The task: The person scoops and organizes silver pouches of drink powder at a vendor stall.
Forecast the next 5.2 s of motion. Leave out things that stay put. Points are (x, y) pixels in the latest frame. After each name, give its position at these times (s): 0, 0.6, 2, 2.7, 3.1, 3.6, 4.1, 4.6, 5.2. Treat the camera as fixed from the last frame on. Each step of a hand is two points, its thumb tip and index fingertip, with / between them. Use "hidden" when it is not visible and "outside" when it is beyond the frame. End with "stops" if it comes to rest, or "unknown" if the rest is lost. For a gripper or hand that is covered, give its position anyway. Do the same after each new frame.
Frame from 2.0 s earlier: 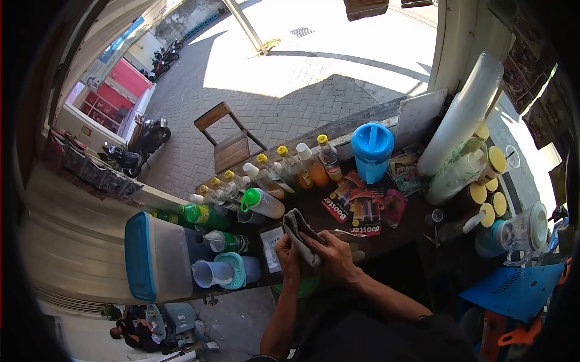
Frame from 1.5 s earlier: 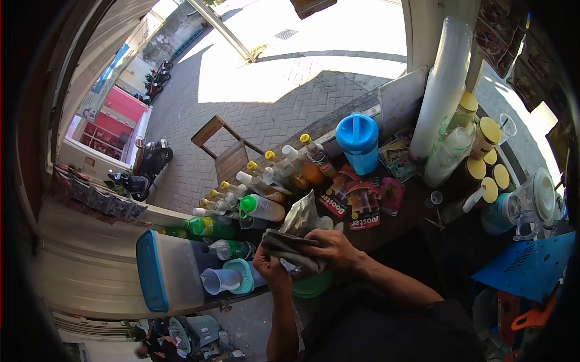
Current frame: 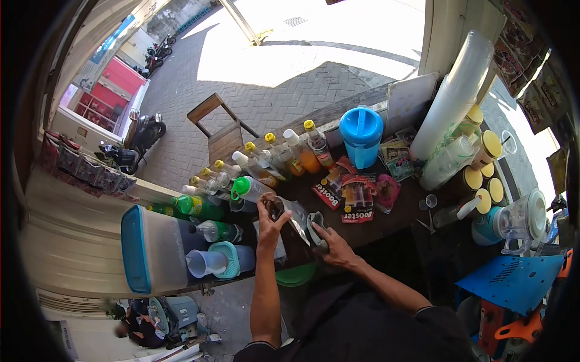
large silver foil pouch: (292, 217) (270, 230) (288, 224) (286, 246) (289, 244) (296, 227) (313, 202) (291, 230) (308, 235)
grey wiping cloth: (316, 233) (300, 239) (280, 242) (279, 209) (285, 214) (338, 226) (294, 206) (318, 210) (341, 226)
left hand: (288, 211)/(270, 194) (258, 241)/(262, 234) (282, 250)/(277, 240) (268, 236)/(269, 227) (270, 232)/(270, 224) (281, 208)/(275, 214) (282, 208)/(281, 209) (263, 219)/(266, 216) (278, 224)/(284, 221)
right hand: (316, 251)/(315, 225) (307, 258)/(295, 235) (297, 240)/(281, 235) (288, 227)/(276, 209) (292, 219)/(282, 206) (331, 217)/(331, 204) (308, 229)/(301, 203) (327, 221)/(323, 201) (344, 223)/(337, 206)

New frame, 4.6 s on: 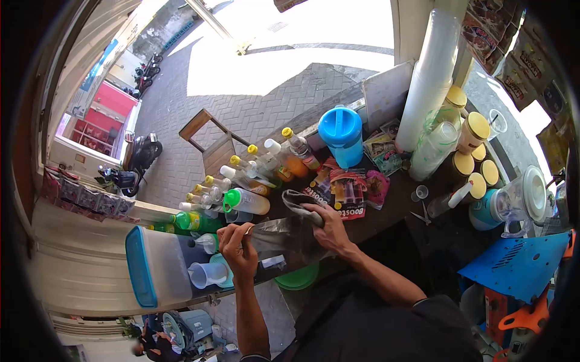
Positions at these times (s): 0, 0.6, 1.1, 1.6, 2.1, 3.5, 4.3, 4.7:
large silver foil pouch: (275, 236) (293, 240) (294, 224) (293, 221) (264, 237) (228, 237) (248, 240) (252, 235)
grey wiping cloth: (304, 214) (329, 227) (333, 236) (323, 240) (329, 250) (330, 243) (294, 255) (294, 255)
left hand: (247, 228)/(249, 226) (264, 232)/(268, 228) (289, 232)/(293, 227) (284, 228)/(291, 223) (229, 235)/(232, 229) (271, 271)/(246, 259) (282, 265)/(262, 258) (286, 265)/(268, 253)
right hand: (313, 224)/(307, 205) (331, 225)/(323, 208) (336, 251)/(331, 234) (327, 245)/(323, 229) (321, 254)/(316, 217) (336, 224)/(332, 209) (303, 248)/(305, 237) (296, 250)/(288, 237)

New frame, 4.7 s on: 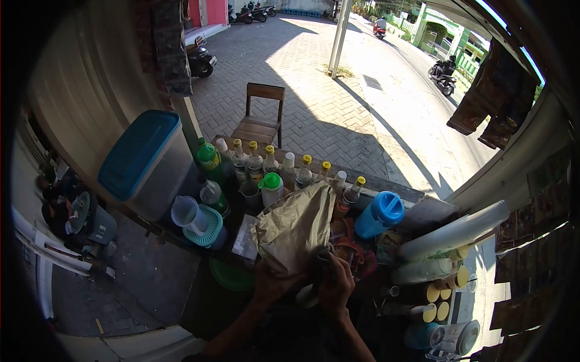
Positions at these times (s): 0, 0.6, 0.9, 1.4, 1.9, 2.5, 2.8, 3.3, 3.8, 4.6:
large silver foil pouch: (294, 231) (330, 243) (306, 257) (290, 234) (288, 233) (313, 250) (315, 255) (320, 252) (322, 250) (323, 255)
grey wiping cloth: (319, 271) (322, 262) (338, 251) (343, 259) (332, 288) (332, 285) (340, 281) (314, 271) (311, 271) (381, 260)
left hand: (304, 274)/(293, 254) (308, 291)/(303, 272) (305, 290)/(300, 270) (294, 272)/(280, 254) (292, 263)/(274, 250) (304, 273)/(304, 251) (309, 279)/(303, 259) (293, 273)/(281, 252) (292, 276)/(280, 254) (261, 284)/(255, 278)
right hand: (322, 269)/(329, 256) (303, 281)/(301, 265) (335, 253)/(339, 243) (370, 251)/(368, 251) (352, 282)/(348, 276) (321, 299)/(336, 282) (344, 280)/(359, 269) (295, 270)/(298, 252) (320, 277)/(323, 263) (367, 254)/(382, 245)

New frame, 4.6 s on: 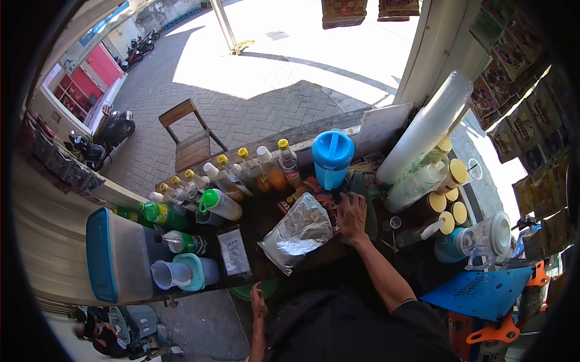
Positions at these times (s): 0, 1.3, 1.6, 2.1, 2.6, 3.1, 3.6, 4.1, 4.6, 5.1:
large silver foil pouch: (297, 233) (287, 241) (271, 244) (273, 266) (288, 261) (282, 264) (276, 278) (276, 277) (276, 277) (268, 258)
grey wiping cloth: (362, 201) (358, 213) stops
left hand: (265, 289)/(260, 285) (258, 284)/(257, 278) (254, 273)/(249, 265) (265, 258)/(263, 256) (283, 256)/(281, 253) (285, 272)/(291, 267) (289, 301)/(295, 296) (289, 297)/(293, 293) (291, 295)/(293, 291) (253, 256)/(236, 245)
right hand: (340, 206)/(350, 189) (306, 236)/(310, 225) (289, 245)/(290, 233) (284, 264)/(281, 252) (299, 254)/(296, 246) (304, 264)/(300, 258) (313, 291)/(312, 289) (310, 291)/(304, 287) (311, 289)/(304, 284) (296, 249)/(296, 249)

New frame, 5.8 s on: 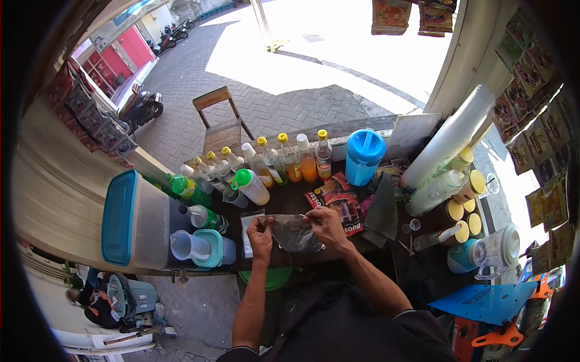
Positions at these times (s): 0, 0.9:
large silver foil pouch: (293, 233) (290, 220)
left hand: (275, 219)/(272, 220) (297, 257)/(294, 244)
right hand: (306, 219)/(306, 216) (319, 227)/(320, 232)

